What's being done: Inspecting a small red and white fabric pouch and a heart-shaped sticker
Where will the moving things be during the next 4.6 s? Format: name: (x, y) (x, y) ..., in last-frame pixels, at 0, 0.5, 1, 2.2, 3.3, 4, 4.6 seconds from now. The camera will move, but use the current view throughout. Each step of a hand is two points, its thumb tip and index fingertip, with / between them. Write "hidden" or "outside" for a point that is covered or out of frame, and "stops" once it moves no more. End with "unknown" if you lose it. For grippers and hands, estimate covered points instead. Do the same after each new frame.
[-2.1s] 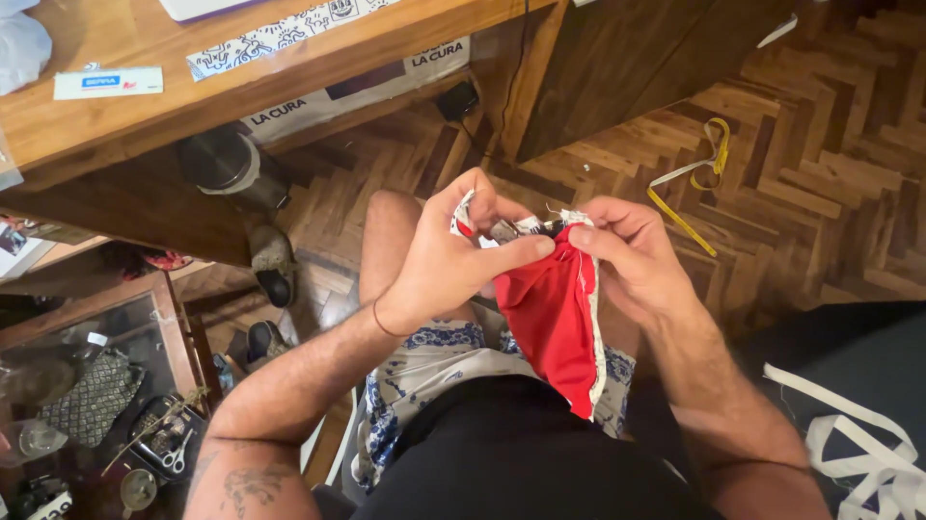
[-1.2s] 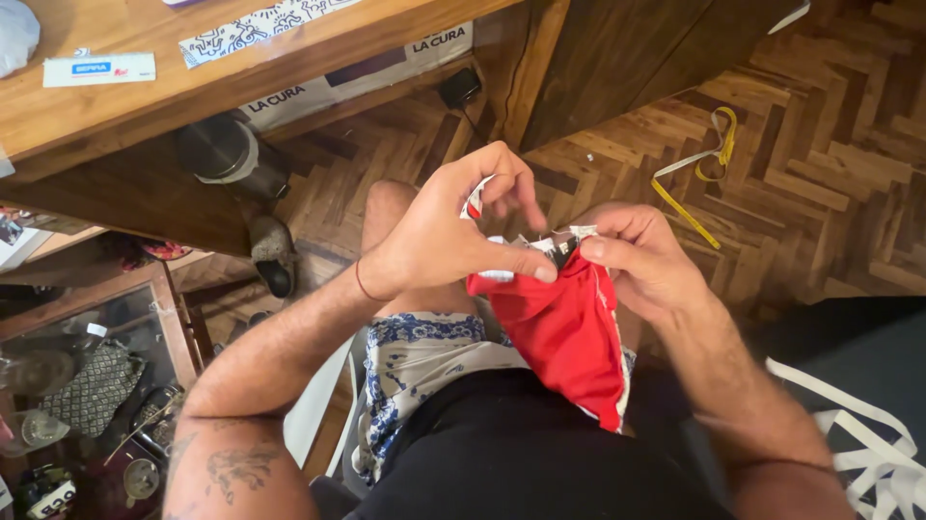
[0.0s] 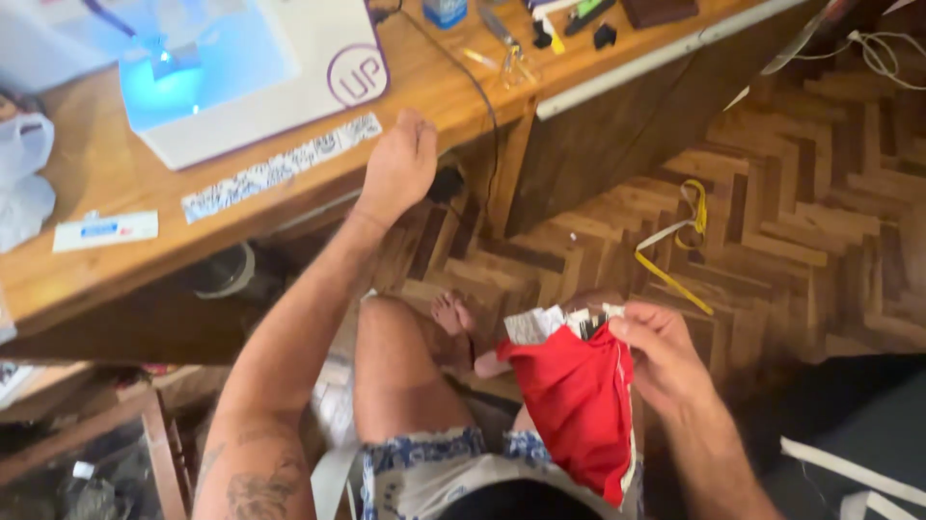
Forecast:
red and white fabric pouch: (576, 393) (589, 318) (618, 305) (661, 429) (681, 441) (733, 479) (730, 488)
red heart sticker: (412, 166) (412, 91) stops
small black fabric loop: (541, 35) (541, 35) hidden (703, 340) (712, 356) (743, 399) (753, 404)
left hand: (426, 125)/(424, 136) (527, 43)/(527, 41) (583, 16)/(583, 17) (705, 338)/(724, 319) (727, 378)/(733, 315) (768, 418)/(761, 388) (778, 426)/(761, 400)
right hand: (607, 325)/(602, 325) (635, 273)/(643, 283) (671, 259)/(680, 269) (689, 351)/(699, 369) (708, 373)/(709, 375) (738, 412)/(736, 409) (736, 426)/(738, 425)

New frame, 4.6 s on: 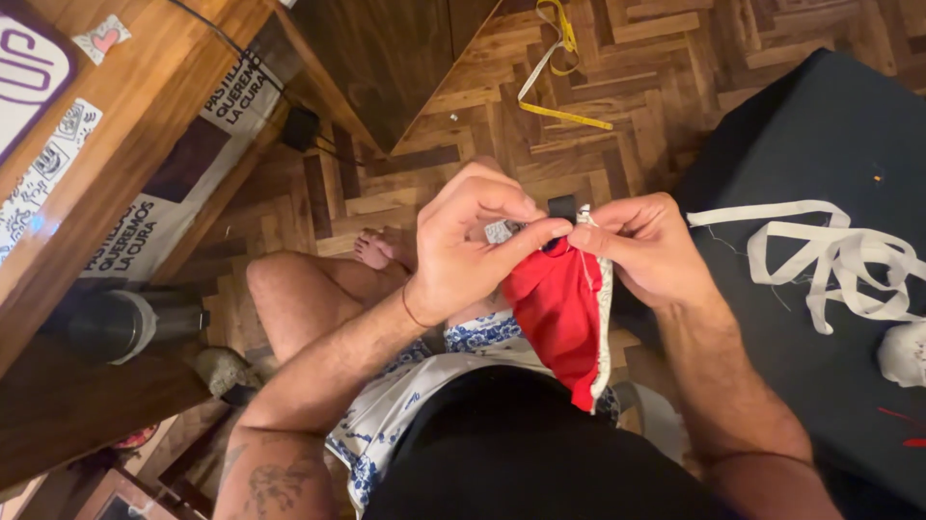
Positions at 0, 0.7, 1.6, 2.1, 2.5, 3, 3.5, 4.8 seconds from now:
red and white fabric pouch: (561, 303) (558, 298) (566, 280) (418, 269) (262, 326) (174, 450) (164, 468) (143, 422)
small black fabric loop: (561, 211) (571, 210) (571, 193) (373, 194) (178, 273) (75, 420) (34, 439) outside
left hand: (561, 226)/(533, 210) (538, 231)/(510, 181) (551, 219)/(515, 183) (370, 229)/(295, 208) (172, 314)/(96, 328) (49, 473)/outside (18, 512)/outside outside
right hand: (568, 238)/(571, 236) (569, 236)/(576, 230) (565, 213)/(574, 207) (388, 215)/(392, 199) (217, 281)/(209, 269) (110, 419)/(85, 414) (86, 419)/(78, 416) (133, 388)/(117, 370)

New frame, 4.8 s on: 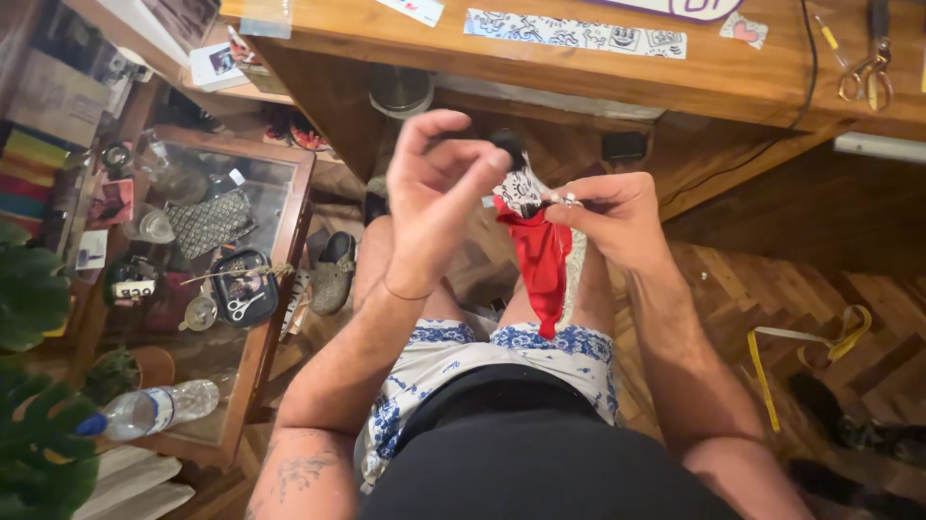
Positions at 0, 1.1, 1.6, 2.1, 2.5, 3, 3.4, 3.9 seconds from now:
red and white fabric pouch: (541, 248) (568, 265) (556, 254) (568, 254) (559, 261) stops
small black fabric loop: (508, 150) (564, 195) (545, 190) (554, 196) (553, 191) (554, 187) (559, 181) (550, 185)
left hand: (510, 162)/(471, 120) (556, 213)/(527, 173) (543, 197)/(502, 187) (546, 208)/(506, 198) (545, 204)/(506, 194) (556, 192)/(529, 168) (563, 194)/(541, 163) (546, 198)/(517, 200)
right hand: (537, 215)/(547, 196) (562, 206)/(579, 186) (549, 213)/(564, 197) (561, 215)/(569, 198) (568, 196)/(578, 186) (575, 192)/(586, 183) (583, 187)/(593, 180) (585, 183)/(595, 178)

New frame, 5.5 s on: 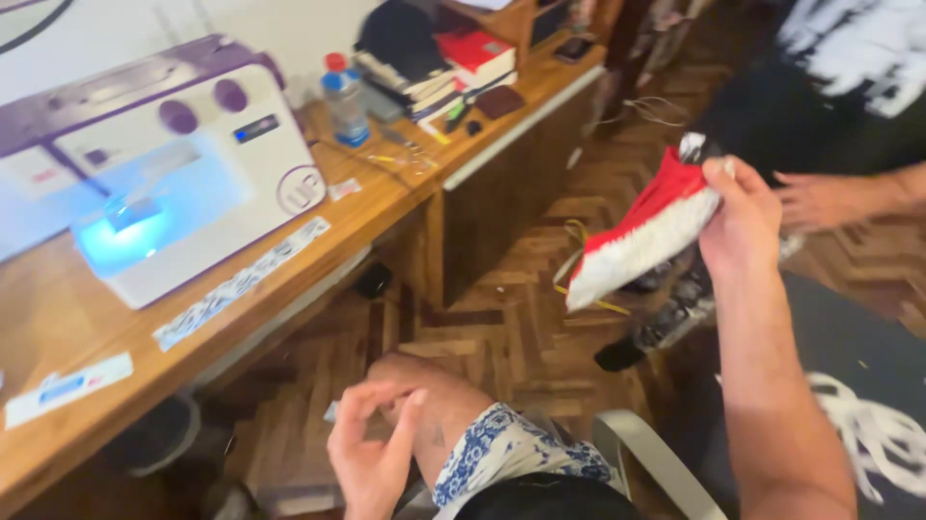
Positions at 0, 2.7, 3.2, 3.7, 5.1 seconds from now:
red heart sticker: (343, 188) (343, 188) (343, 188) (343, 188) (336, 251)
left hand: (418, 394)/(399, 393) (215, 381)/(133, 377) (265, 337)/(198, 309) (260, 332)/(201, 305) (283, 210)/(259, 208)

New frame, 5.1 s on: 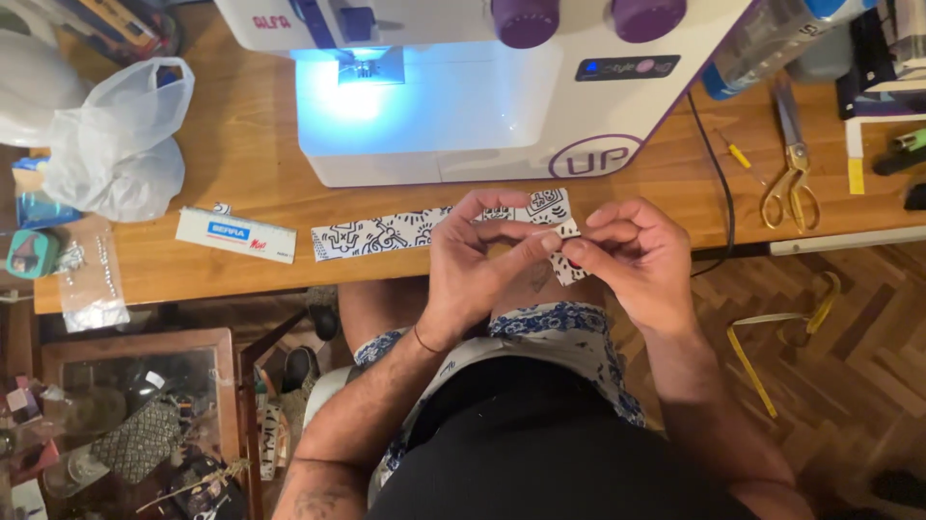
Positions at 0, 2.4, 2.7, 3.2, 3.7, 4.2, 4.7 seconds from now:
red heart sticker: (567, 256) (515, 239) (502, 235) (525, 223) (527, 226) (512, 223) (519, 217)
black and white doodle-print strip: (434, 228) hidden (187, 117) (187, 117) (218, 161) (244, 188) (253, 170)
white Serra packet: (236, 234) (236, 234) (223, 252) (141, 264) stops
right hand: (568, 247)/(591, 220) (502, 240)/(507, 233) (485, 235)/(488, 228) (507, 225)/(513, 217) (517, 223)/(520, 220) (499, 222)/(499, 221) (511, 208)/(507, 209)

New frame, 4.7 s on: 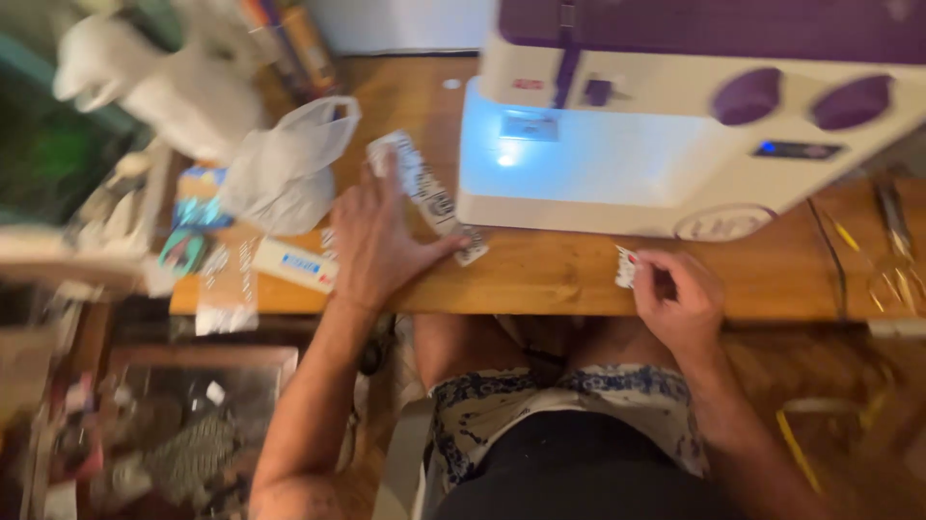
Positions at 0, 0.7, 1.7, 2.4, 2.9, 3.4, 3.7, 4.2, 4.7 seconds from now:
red heart sticker: (628, 267) (645, 270) (662, 300) (691, 350) (699, 358) (708, 363) (759, 391) (756, 399) (750, 392)
black and white doodle-print strip: (425, 196) (477, 223) hidden hidden hidden hidden hidden hidden hidden
left hand: (472, 246)/(384, 145) (628, 387)/(630, 308) (674, 295)/(678, 289) (700, 338)/(707, 335) (709, 347)/(715, 343) (719, 349)/(727, 346) (734, 360)/(745, 351) (724, 373)/(745, 352) (723, 369)/(744, 355)
right hand: (645, 256)/(642, 256) (648, 276)/(651, 267) (824, 466)/(816, 448) (795, 458)/(799, 442) (791, 452)/(792, 441) (790, 448)/(790, 421) (803, 453)/(837, 417) (810, 428)/(806, 419) (797, 427)/(792, 417)

